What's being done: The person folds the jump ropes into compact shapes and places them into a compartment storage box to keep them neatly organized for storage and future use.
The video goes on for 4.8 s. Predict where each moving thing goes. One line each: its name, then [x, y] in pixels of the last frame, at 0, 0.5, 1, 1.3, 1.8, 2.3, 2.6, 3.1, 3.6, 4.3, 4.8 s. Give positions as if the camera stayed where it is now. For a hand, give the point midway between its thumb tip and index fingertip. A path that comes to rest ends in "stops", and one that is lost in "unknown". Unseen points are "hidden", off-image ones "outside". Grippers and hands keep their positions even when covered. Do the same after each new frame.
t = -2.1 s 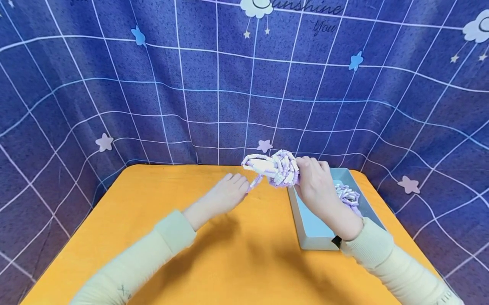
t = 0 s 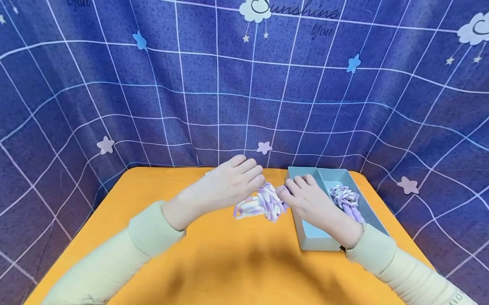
purple and white beaded jump rope: [270, 202] [272, 212] [274, 207] [278, 199] [282, 183] [280, 180] [278, 180] stops
left hand: [250, 179] [246, 168] [246, 171] [249, 178] [253, 187] [255, 190] [257, 188] [260, 180] [255, 180] [253, 176] [251, 173]
right hand: [280, 192] [279, 198] [281, 196] [281, 189] [288, 181] [285, 181] [286, 181] [290, 178] stops

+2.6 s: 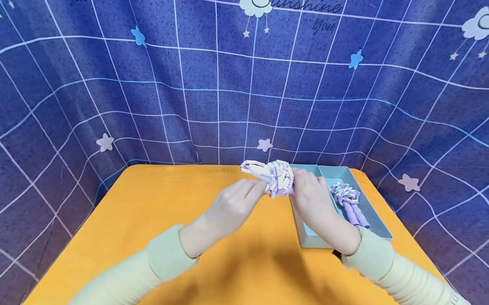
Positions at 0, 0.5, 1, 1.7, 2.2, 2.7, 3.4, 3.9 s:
purple and white beaded jump rope: [278, 178] [278, 178] [275, 178] [276, 177] [275, 178] [278, 178] [280, 179] [309, 175]
left hand: [258, 187] [260, 178] [255, 179] [253, 174] [252, 171] [257, 182] [256, 184] [232, 182]
right hand: [286, 179] [290, 176] [289, 175] [289, 176] [291, 175] [293, 176] [290, 187] [312, 184]

